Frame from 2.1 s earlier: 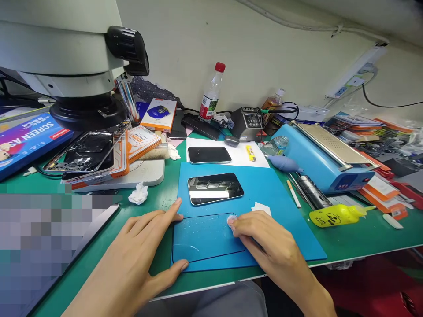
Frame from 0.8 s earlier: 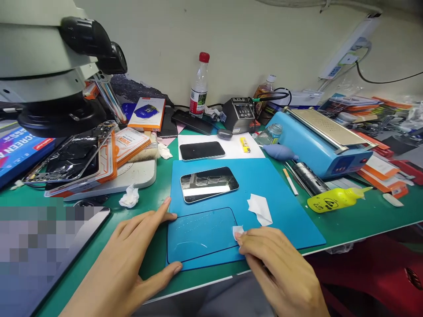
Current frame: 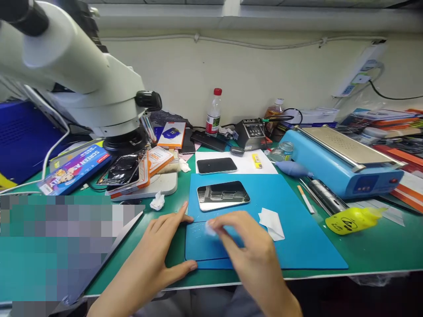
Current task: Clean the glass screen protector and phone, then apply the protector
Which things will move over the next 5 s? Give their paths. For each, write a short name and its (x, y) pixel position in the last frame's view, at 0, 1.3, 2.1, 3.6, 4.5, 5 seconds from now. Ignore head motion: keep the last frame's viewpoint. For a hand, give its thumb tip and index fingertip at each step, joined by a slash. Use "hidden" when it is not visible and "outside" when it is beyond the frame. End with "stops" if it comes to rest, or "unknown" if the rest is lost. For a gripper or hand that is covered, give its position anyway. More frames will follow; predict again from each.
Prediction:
clear glass screen protector with black border: (209, 240) (209, 240) (209, 240) (219, 219) (340, 221) (352, 208)
small thin white cleaning wipe: (211, 228) (182, 249) (277, 219) (269, 190) stops
left hand: (184, 251)/(186, 202) (188, 254)/(188, 202) (190, 256)/(196, 208) (184, 231)/(182, 192) (215, 253)/(194, 196) (197, 217)/(197, 190)
right hand: (215, 224)/(211, 229) (193, 245)/(185, 260) (282, 205)/(280, 203) (278, 212)/(281, 180) (322, 248)/(285, 182) (332, 244)/(309, 181)

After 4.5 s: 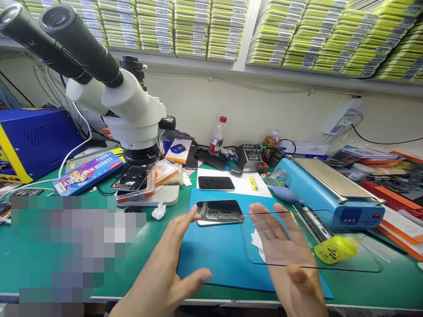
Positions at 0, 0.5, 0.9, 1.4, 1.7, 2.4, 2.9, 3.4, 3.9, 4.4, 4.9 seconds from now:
clear glass screen protector with black border: (308, 240) (320, 231) (285, 232) (274, 208) (233, 193) (215, 196) stops
black smartphone with silver edge: (220, 212) (220, 212) (219, 212) (216, 231) (218, 235) (219, 236) (219, 236) (217, 237) stops
small thin white cleaning wipe: (261, 212) (261, 212) (261, 212) (261, 212) (261, 212) (261, 212) (261, 212) (260, 211) (227, 229) (229, 225) (226, 218)
left hand: (209, 264)/(195, 209) (194, 231)/(196, 204) (205, 222)/(205, 191) (193, 242)/(200, 207) (194, 245)/(200, 214) (194, 247)/(199, 213) (192, 243)/(198, 212) (193, 243)/(194, 211) (193, 245)/(197, 211) (193, 244)/(196, 207) (192, 244)/(195, 207)
right hand: (294, 260)/(272, 205) (304, 259)/(292, 206) (311, 233)/(265, 213) (283, 186)/(255, 193) (235, 183)/(228, 193) (221, 182)/(222, 185) (248, 178)/(249, 183) (266, 207)/(263, 207) (235, 240)/(228, 229) (225, 255)/(228, 220) (223, 246)/(224, 216)

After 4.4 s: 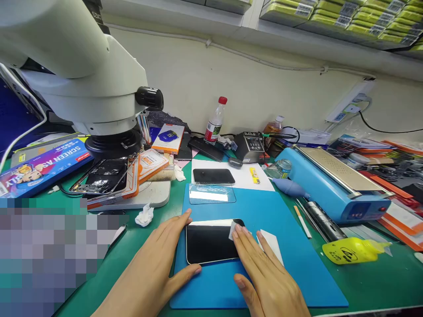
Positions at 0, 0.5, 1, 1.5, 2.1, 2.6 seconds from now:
small thin white cleaning wipe: (234, 231) (230, 222) (202, 221) (220, 242) (218, 253) (198, 224)
left hand: (190, 253)/(193, 211) (188, 254)/(191, 211) (179, 258)/(184, 206) (169, 255)/(193, 210) (165, 244)/(187, 210) (165, 244)/(183, 206)
right hand: (230, 268)/(233, 226) (227, 257)/(228, 220) (198, 257)/(198, 223) (229, 280)/(221, 245) (219, 289)/(215, 256) (196, 251)/(195, 221)

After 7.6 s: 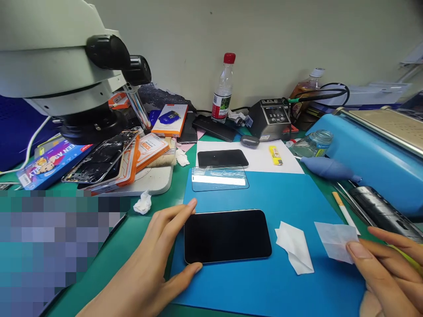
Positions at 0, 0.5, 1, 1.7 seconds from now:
right hand: (342, 234)/(366, 231) (336, 240)/(365, 227) (341, 238)/(364, 226) (349, 238)/(358, 224)

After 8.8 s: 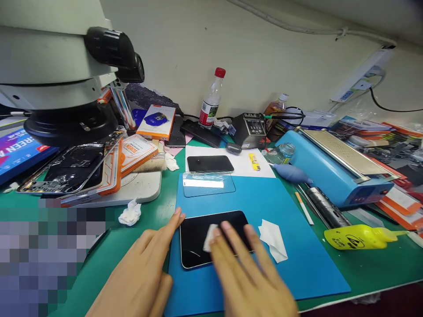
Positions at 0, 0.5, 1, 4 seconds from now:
small thin white cleaning wipe: (211, 237) (199, 231) (179, 234) (212, 220)
right hand: (228, 262)/(206, 241) (218, 258)/(197, 234) (194, 261)/(180, 236) (186, 244)/(193, 224)

